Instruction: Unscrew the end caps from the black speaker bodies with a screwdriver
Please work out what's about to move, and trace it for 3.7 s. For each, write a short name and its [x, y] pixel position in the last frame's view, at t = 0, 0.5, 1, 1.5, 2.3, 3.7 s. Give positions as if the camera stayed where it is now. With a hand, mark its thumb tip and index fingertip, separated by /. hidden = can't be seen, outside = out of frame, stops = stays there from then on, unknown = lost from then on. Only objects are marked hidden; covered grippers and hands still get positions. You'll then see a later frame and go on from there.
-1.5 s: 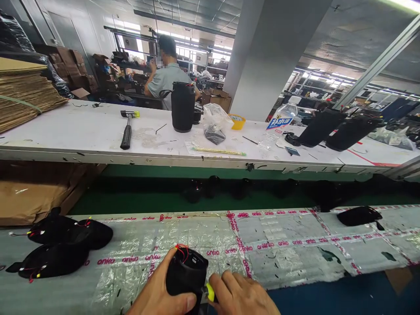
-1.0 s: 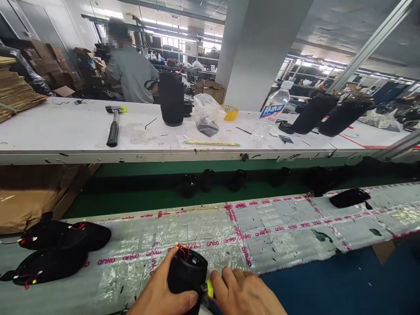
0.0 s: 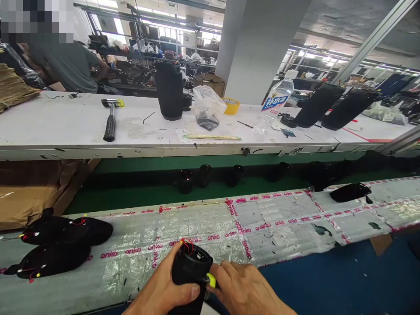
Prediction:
left hand: [200, 288]/[198, 256] [195, 290]/[192, 252] [194, 287]/[186, 248] [196, 281]/[194, 255] [192, 286]/[185, 249] [200, 279]/[191, 245]
right hand: [207, 284]/[213, 278] [217, 285]/[213, 281] [222, 286]/[214, 276] [211, 277]/[215, 276] [213, 287]/[210, 284] [221, 287]/[217, 284]

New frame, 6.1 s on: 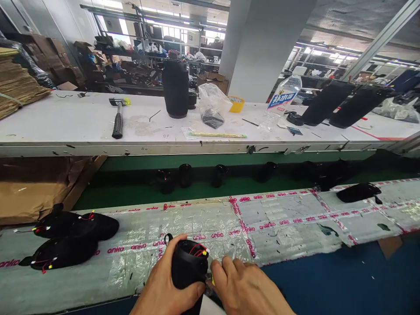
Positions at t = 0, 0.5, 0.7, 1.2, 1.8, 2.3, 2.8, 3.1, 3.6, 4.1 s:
black cylindrical speaker body: [188, 276] [188, 275] [187, 275] [179, 272] [173, 272] [171, 275] [176, 277] stops
yellow and black utility knife: [213, 280] [221, 274] [215, 272] [205, 273] [196, 278] [190, 277] [197, 275] [196, 277] [194, 277] [194, 272]
left hand: [191, 283]/[188, 238] [195, 275]/[189, 237] [187, 262]/[184, 233] [187, 264]/[178, 236] [182, 262]/[170, 236] [180, 263]/[166, 238] [181, 261]/[175, 234] [184, 263]/[177, 235] [184, 269]/[178, 238] [187, 266]/[179, 238]
right hand: [223, 277]/[217, 276] [216, 273]/[214, 273] [216, 271]/[214, 271] [199, 272]/[206, 275] [204, 279]/[199, 278] [195, 280]/[194, 278] [198, 275]/[200, 272] [201, 276]/[199, 273] [211, 284]/[200, 277] [208, 276]/[202, 274]

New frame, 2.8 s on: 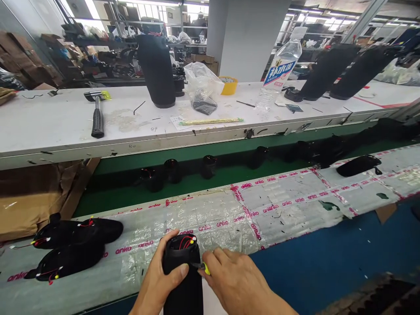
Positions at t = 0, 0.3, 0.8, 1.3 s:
right hand: [206, 268]/[208, 266] [209, 268]/[207, 266] [220, 275]/[208, 270] [216, 267]/[210, 267]

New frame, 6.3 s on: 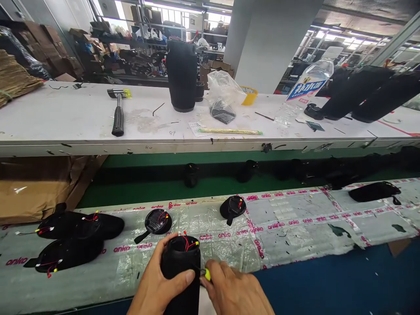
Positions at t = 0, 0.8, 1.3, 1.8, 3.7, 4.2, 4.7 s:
black cylindrical speaker body: [181, 276] [178, 279] [183, 282] [186, 281] [187, 276] [190, 281] [191, 281]
yellow and black utility knife: [207, 274] [197, 274] [206, 269] [209, 270] hidden [217, 276] [218, 279]
left hand: [191, 266]/[178, 235] [187, 264]/[173, 240] [188, 264]/[183, 236] [195, 267]/[186, 234] [181, 252]/[188, 242] [191, 269]/[195, 235] [199, 275]/[196, 234]
right hand: [204, 272]/[209, 275] [202, 278]/[201, 276] [210, 271]/[209, 267] [220, 270]/[213, 269] unknown

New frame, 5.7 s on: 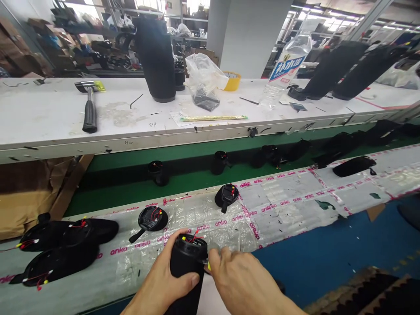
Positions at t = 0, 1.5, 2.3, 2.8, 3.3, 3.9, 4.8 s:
black cylindrical speaker body: [186, 275] [183, 276] [181, 263] [184, 256] [181, 269] [177, 272] [176, 271]
yellow and black utility knife: [209, 266] [211, 265] [223, 258] hidden hidden [206, 265] [197, 262]
left hand: [192, 274]/[186, 231] [193, 274]/[187, 231] [190, 252]/[182, 223] [170, 253]/[186, 221] [186, 269]/[186, 226] [186, 266]/[176, 232] [180, 247]/[173, 236]
right hand: [222, 269]/[214, 266] [212, 268]/[212, 266] [210, 264]/[213, 247] unknown

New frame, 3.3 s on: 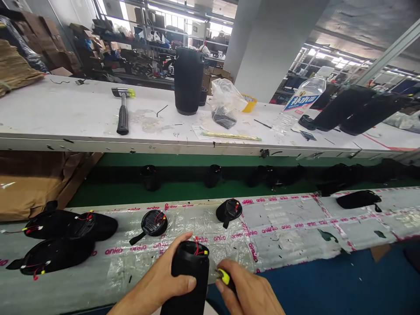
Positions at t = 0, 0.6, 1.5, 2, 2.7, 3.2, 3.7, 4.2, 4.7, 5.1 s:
black cylindrical speaker body: [188, 278] [182, 278] [190, 271] [192, 269] [195, 270] [198, 268] [207, 269] [206, 238] [187, 207] [182, 211]
black cylindrical speaker body: [229, 211] [229, 211] [229, 211] [229, 211] [229, 211] [229, 211] [229, 211] [229, 211] [227, 208] [227, 220]
yellow and black utility knife: hidden [208, 279] [199, 274] [198, 274] [202, 270] [206, 270] [211, 270] [238, 240] [229, 210] [259, 221]
left hand: [194, 279]/[193, 234] [191, 276]/[182, 239] [186, 256]/[178, 242] [180, 249]/[174, 236] [181, 248]/[181, 234] [186, 250]/[187, 235] [191, 255]/[193, 235] [197, 248]/[198, 219] [182, 217]/[185, 201] [192, 220]/[192, 200]

